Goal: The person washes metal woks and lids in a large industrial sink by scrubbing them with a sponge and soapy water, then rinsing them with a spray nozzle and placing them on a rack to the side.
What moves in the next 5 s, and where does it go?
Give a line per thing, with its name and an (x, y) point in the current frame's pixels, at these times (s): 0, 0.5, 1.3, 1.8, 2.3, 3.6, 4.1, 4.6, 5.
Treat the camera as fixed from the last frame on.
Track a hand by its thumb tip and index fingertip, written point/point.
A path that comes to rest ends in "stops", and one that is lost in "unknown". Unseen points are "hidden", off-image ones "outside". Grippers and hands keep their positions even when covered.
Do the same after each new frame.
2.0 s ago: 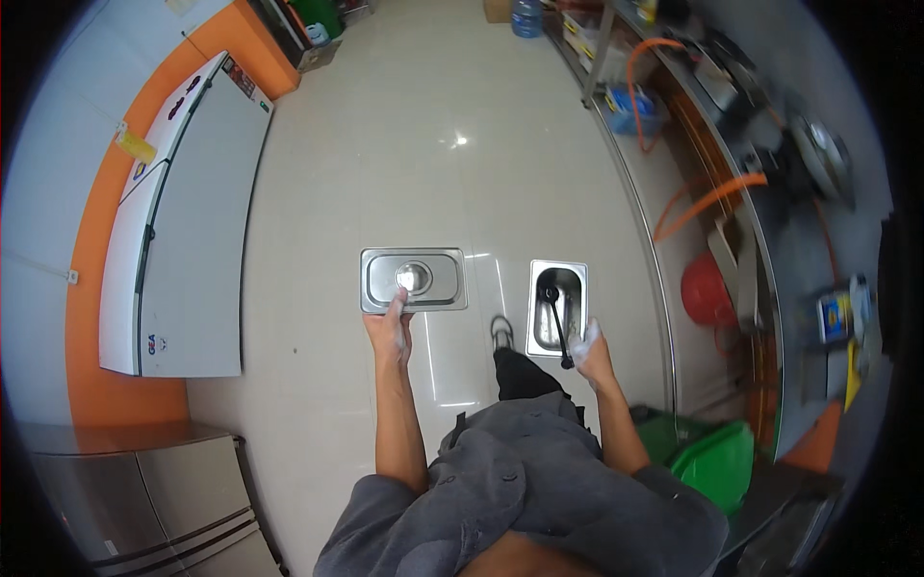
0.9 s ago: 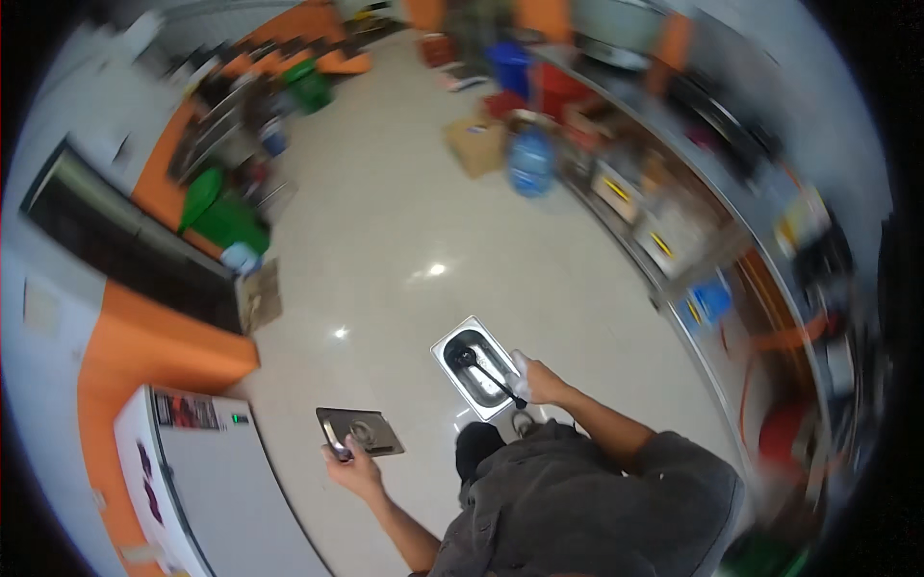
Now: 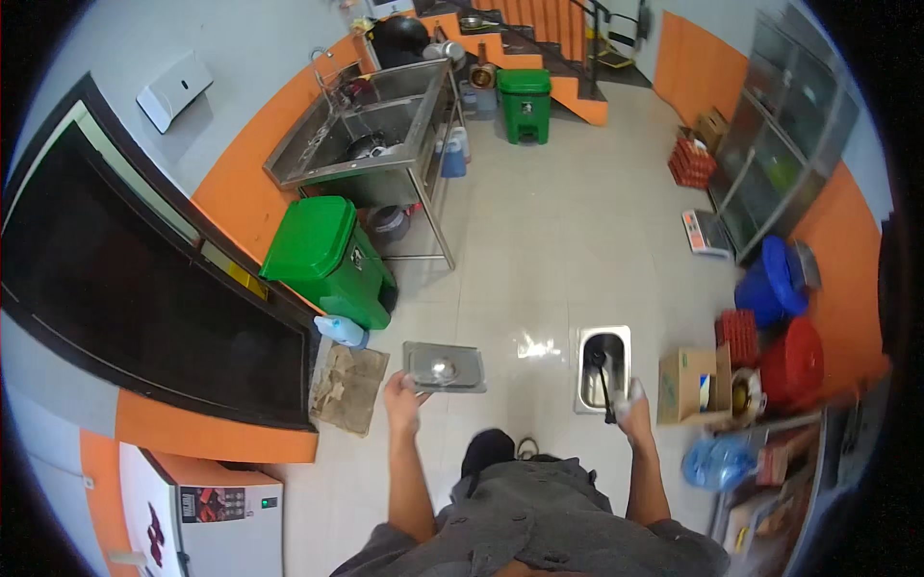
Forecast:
rectangular steel lid: (443, 368) (381, 153) (388, 176) (387, 175) (387, 175) (387, 175) (387, 175) (390, 180) (384, 182)
rectangular steel container: (603, 369) (484, 138) (401, 102) (397, 96) (398, 98) (345, 193) stops
small black ladle: (603, 381) (484, 141) (401, 100) (397, 94) (399, 98) (344, 187) stops
yellow sponge: hidden hidden hidden (400, 111) (400, 111) hidden (436, 148) (421, 129) (408, 114)
left hand: (405, 374)/(408, 370) (370, 184)/(365, 185) (384, 186)/(381, 193) (322, 125)/(321, 123) (326, 122)/(323, 124) (353, 207)/(350, 214) (358, 205)/(354, 211) (402, 180)/(384, 184) (397, 184)/(390, 189)
right hand: (615, 388)/(617, 384) (507, 153)/(507, 155) (418, 105)/(417, 108) (416, 99)/(417, 99) (417, 97)/(418, 98) (397, 102)/(397, 101) (426, 142)/(428, 142) (439, 143)/(438, 143) (411, 108)/(406, 109)

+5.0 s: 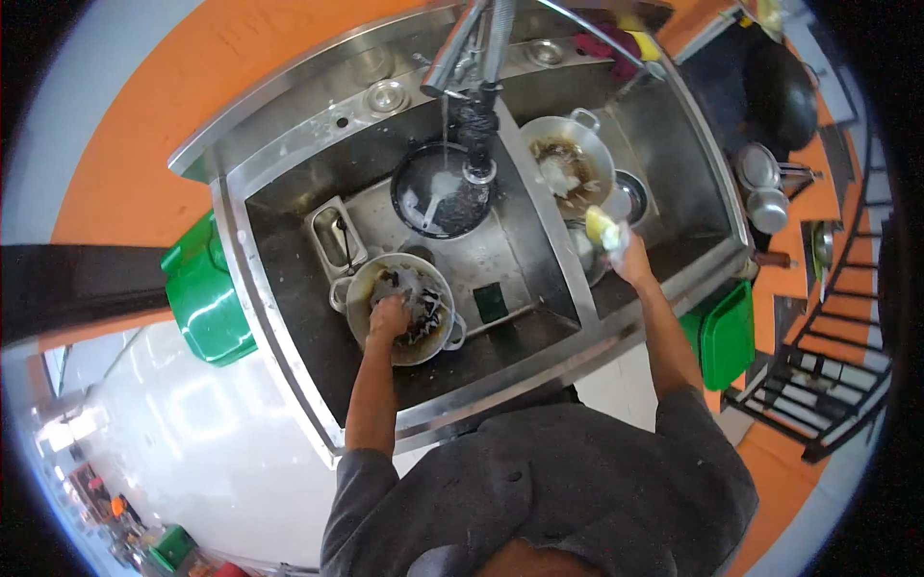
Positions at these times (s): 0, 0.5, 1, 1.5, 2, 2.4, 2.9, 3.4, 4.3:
rectangular steel lid: (393, 299) (439, 302) (420, 322) (435, 275) (427, 297) (427, 317) (431, 316) (455, 314) (491, 288)
yellow sponge: (599, 225) (395, 306) (388, 279) (383, 292) (450, 239) (447, 268) (453, 252) (466, 287) hidden
left hand: (407, 317)/(400, 299) (413, 297)/(415, 286) (410, 309)/(399, 288) (397, 292)/(401, 275) (412, 296)/(418, 284) (431, 309)/(424, 293) (425, 305)/(419, 291) (447, 304)/(447, 296) (379, 354)/(374, 350)
right hand: (605, 246)/(603, 226) (421, 312)/(402, 290) (407, 286)/(396, 265) (409, 281)/(398, 263) (454, 234)/(450, 242) (432, 301)/(414, 269) (439, 275)/(431, 245) (463, 285)/(457, 267) (511, 286)/(514, 285)

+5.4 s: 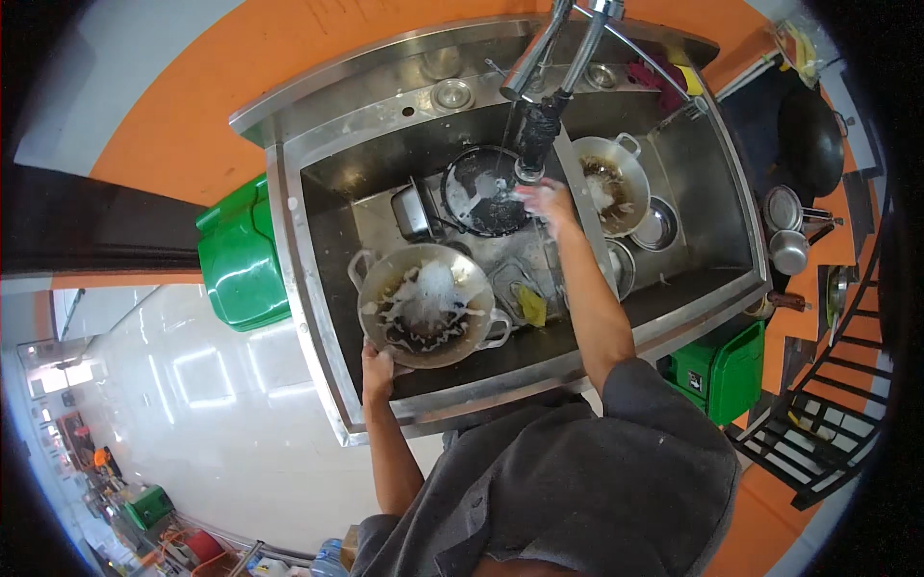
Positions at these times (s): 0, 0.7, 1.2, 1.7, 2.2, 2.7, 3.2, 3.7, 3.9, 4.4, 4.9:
stained two-handled wok: (426, 306) (461, 292) (461, 304) (475, 301) (465, 300) (441, 307) (429, 332) (432, 336) (435, 332) (442, 329) (444, 328)
black spray nozzle: (537, 140) (460, 255) (462, 242) (477, 236) (422, 243) (451, 239) (460, 272) (486, 219) (468, 257) (480, 271) (484, 273)
left hand: (396, 343)/(392, 319) (429, 311)/(427, 308) (438, 334)/(434, 336) (446, 277)/(430, 276) (438, 251)/(437, 250) (450, 267)/(442, 269) (468, 294)/(455, 287) (474, 299)/(462, 294) (478, 297)/(469, 290) (486, 283)/(479, 269) (497, 271)/(486, 266)
right hand: (541, 180)/(538, 170) (456, 193)/(458, 216) (484, 142)/(488, 181) (527, 151)/(506, 183) (486, 136)/(470, 188) (462, 123)/(460, 167) (505, 138)/(501, 182) (507, 104)/(489, 144) (500, 122)/(494, 168) (511, 145)/(514, 190) (517, 147)/(518, 191)

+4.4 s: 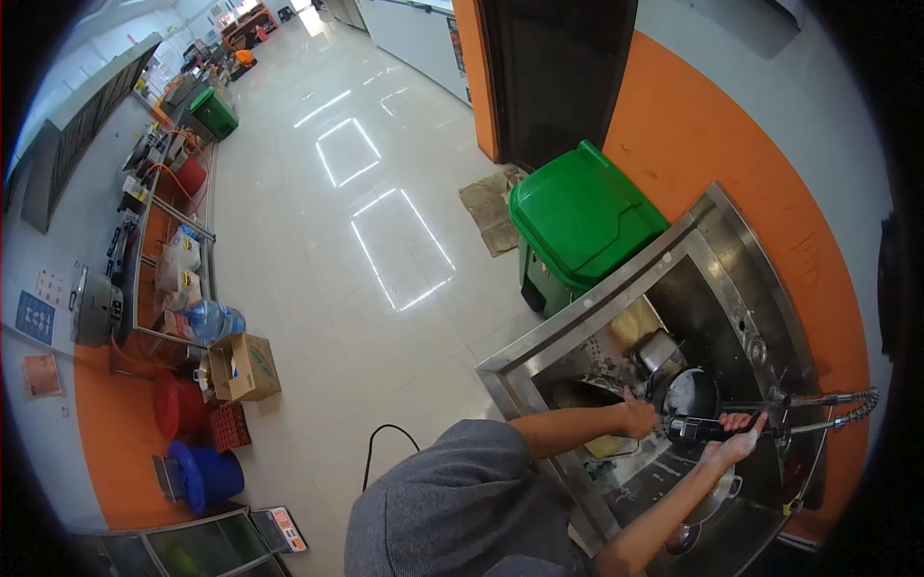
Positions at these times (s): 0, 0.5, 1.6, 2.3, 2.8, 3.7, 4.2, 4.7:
stained two-handled wok: (595, 413) (595, 413) (591, 413) (617, 381) (635, 400) (636, 374) (648, 378) (665, 363)
black spray nozzle: (703, 430) (701, 432) (706, 430) (707, 419) (723, 417) (686, 427) (728, 415) (697, 421)
left hand: (643, 431)/(646, 420) (654, 435)/(648, 424) (640, 431)/(646, 423) (593, 356)/(598, 350) (602, 386)/(607, 381) (600, 381)/(602, 370) (616, 369)/(619, 350) (626, 380)/(627, 353)
right hand: (768, 409)/(746, 423) (768, 412)/(746, 426) (756, 410)/(741, 409) (763, 412)/(741, 420) (768, 415)/(740, 421) (748, 415)/(720, 427) (776, 379)/(755, 386) (764, 398)/(741, 415)

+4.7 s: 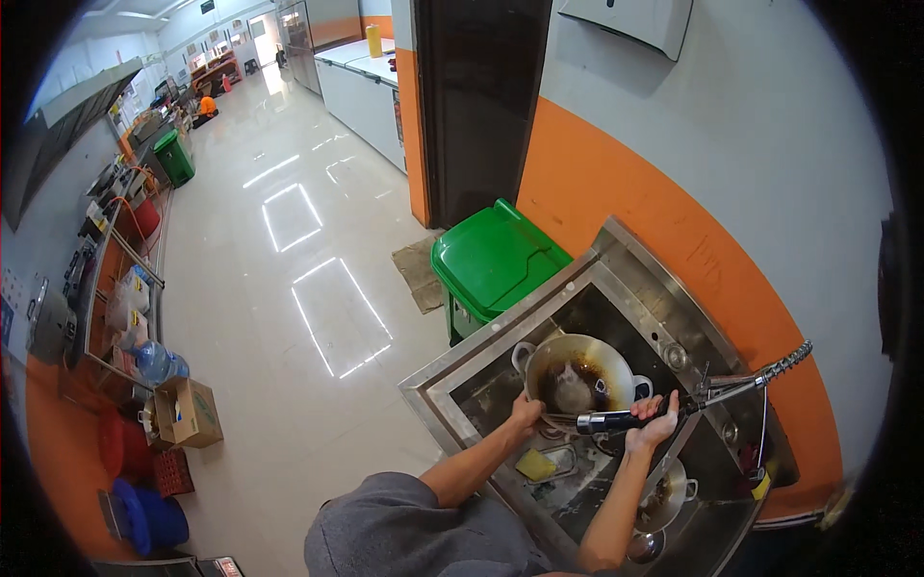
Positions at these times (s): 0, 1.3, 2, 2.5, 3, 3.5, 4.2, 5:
stained two-handled wok: (579, 382) (564, 402) (561, 392) (562, 395) (565, 394) (563, 415) (555, 403) (559, 424)
black spray nozzle: (614, 421) (617, 415) (602, 401) (639, 410) (645, 428) (632, 414) (647, 428) (648, 424)
left hand: (542, 402)/(540, 379) (550, 412)/(556, 409) (538, 402)/(538, 387) (529, 408)/(531, 395) (544, 410)/(543, 378) (545, 407)/(545, 400) (520, 413)/(522, 402) (519, 426)/(520, 418)
right hand: (680, 388)/(658, 408) (696, 383)/(666, 401) (671, 374)/(652, 396) (678, 386)/(647, 401) (681, 394)/(652, 417) (688, 401)/(655, 413) (671, 410)/(641, 423) (681, 396)/(658, 404)

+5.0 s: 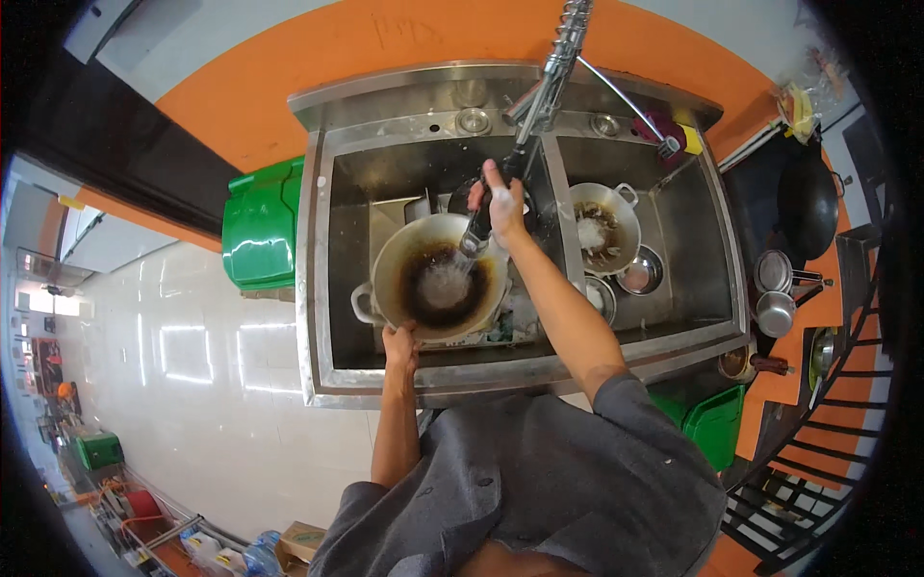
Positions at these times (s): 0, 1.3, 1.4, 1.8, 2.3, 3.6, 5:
stained two-handled wok: (439, 278) (401, 292) (399, 290) (393, 297) (389, 293) (391, 292) (407, 291)
black spray nozzle: (484, 219) (513, 163) stops
left hand: (411, 318)/(405, 311) (383, 335)/(371, 326) (382, 333)/(371, 325) (377, 339)/(365, 330) (375, 343)/(364, 333) (373, 341)/(360, 329) (389, 338)/(377, 325)
right hand: (495, 157)/(483, 185) (526, 129)/(518, 131) (520, 148)/(517, 140) (501, 111)/(511, 124) (506, 120)/(500, 118) (502, 120)/(501, 139) (514, 122)/(514, 97)

